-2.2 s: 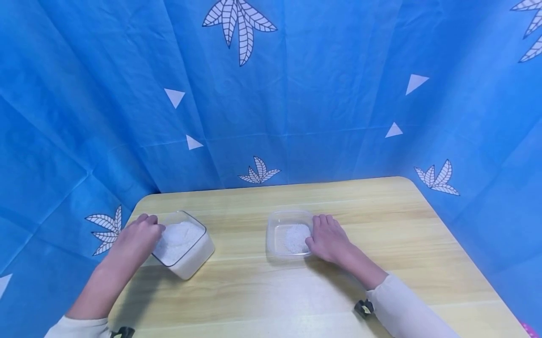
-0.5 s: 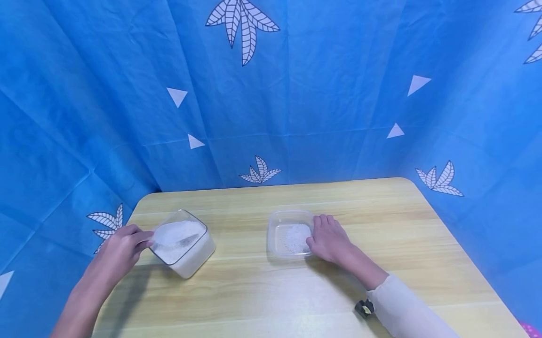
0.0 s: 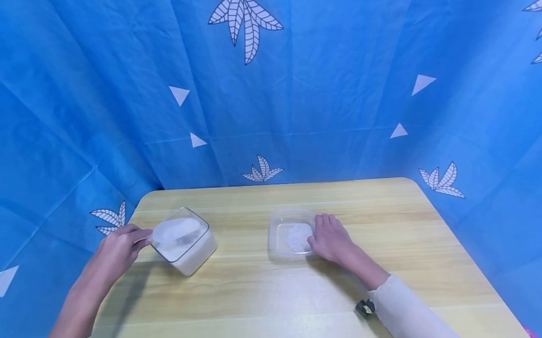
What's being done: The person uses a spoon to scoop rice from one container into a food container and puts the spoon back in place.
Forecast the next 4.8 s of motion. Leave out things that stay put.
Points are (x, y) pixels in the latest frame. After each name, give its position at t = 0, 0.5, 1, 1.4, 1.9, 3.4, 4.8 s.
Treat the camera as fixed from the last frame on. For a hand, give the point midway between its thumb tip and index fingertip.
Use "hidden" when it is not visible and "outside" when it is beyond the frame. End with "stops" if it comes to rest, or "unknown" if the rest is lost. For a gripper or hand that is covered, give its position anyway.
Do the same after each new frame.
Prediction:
translucent plastic scoop: (173, 231) (173, 227) (190, 218) (214, 212) (242, 210) (270, 218) (256, 208)
left hand: (146, 237) (147, 235) (164, 226) (189, 218) (218, 214) (248, 213) (229, 205)

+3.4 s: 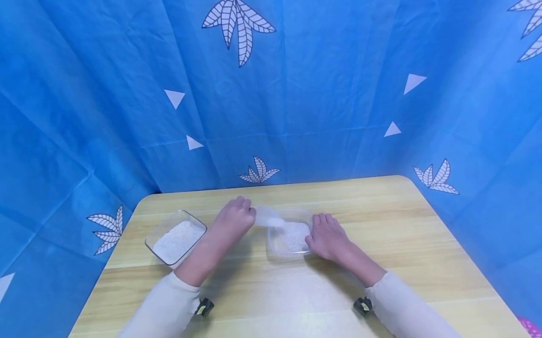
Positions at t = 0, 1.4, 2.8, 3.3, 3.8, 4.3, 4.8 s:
translucent plastic scoop: (267, 218) (253, 208) (196, 209) (181, 212) (166, 219) (164, 228) (168, 234)
left hand: (245, 213) (225, 205) (163, 213) (147, 218) (132, 225) (129, 232) (135, 235)

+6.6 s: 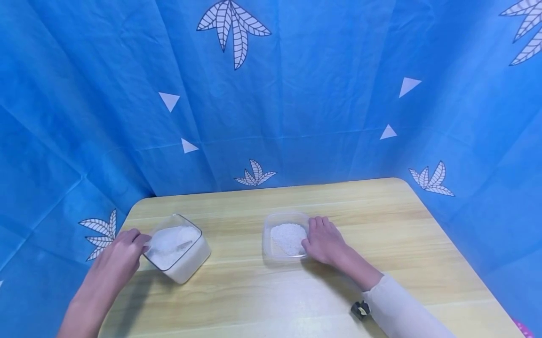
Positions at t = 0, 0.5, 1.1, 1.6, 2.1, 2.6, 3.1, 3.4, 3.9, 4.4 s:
translucent plastic scoop: (168, 239) (167, 238) (168, 235) (174, 231) (191, 223) (220, 218) (250, 220) (259, 224) (263, 228) (264, 228)
left hand: (143, 243) (138, 245) (137, 244) (145, 242) (162, 234) (193, 226) (225, 224) (234, 226) (234, 224) (239, 218)

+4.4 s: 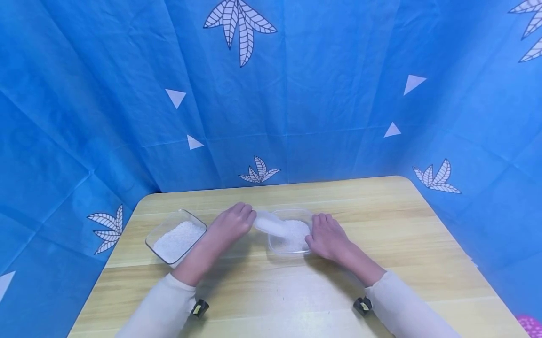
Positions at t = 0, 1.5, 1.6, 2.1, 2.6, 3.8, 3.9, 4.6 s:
translucent plastic scoop: (269, 223) (254, 218) (250, 215) (230, 212) (212, 215) (175, 227) (174, 228) (158, 234)
left hand: (244, 214) (226, 217) (221, 216) (200, 215) (179, 222) (145, 234) (144, 234) (127, 236)

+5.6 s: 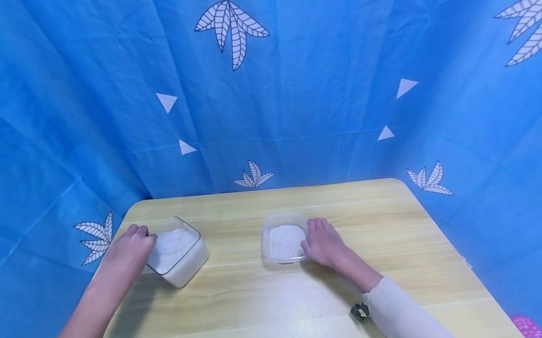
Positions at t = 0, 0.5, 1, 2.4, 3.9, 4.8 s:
translucent plastic scoop: (167, 244) (167, 244) (166, 242) (152, 245) (222, 223) (255, 229)
left hand: (141, 244) (139, 245) (136, 251) (121, 258) (194, 232) (229, 230)

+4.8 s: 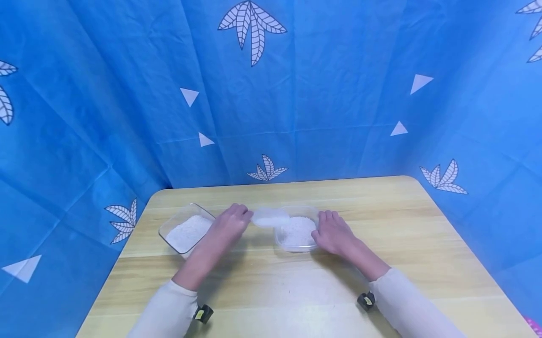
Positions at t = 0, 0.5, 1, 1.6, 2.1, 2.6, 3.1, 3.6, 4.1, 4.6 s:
translucent plastic scoop: (268, 218) (272, 220) (274, 219) (264, 213) (242, 208) (215, 210) (195, 218) (173, 223) (167, 229) (177, 230)
left hand: (244, 217) (246, 211) (252, 208) (236, 209) (210, 209) (182, 214) (160, 221) (138, 226) (135, 230) (152, 227)

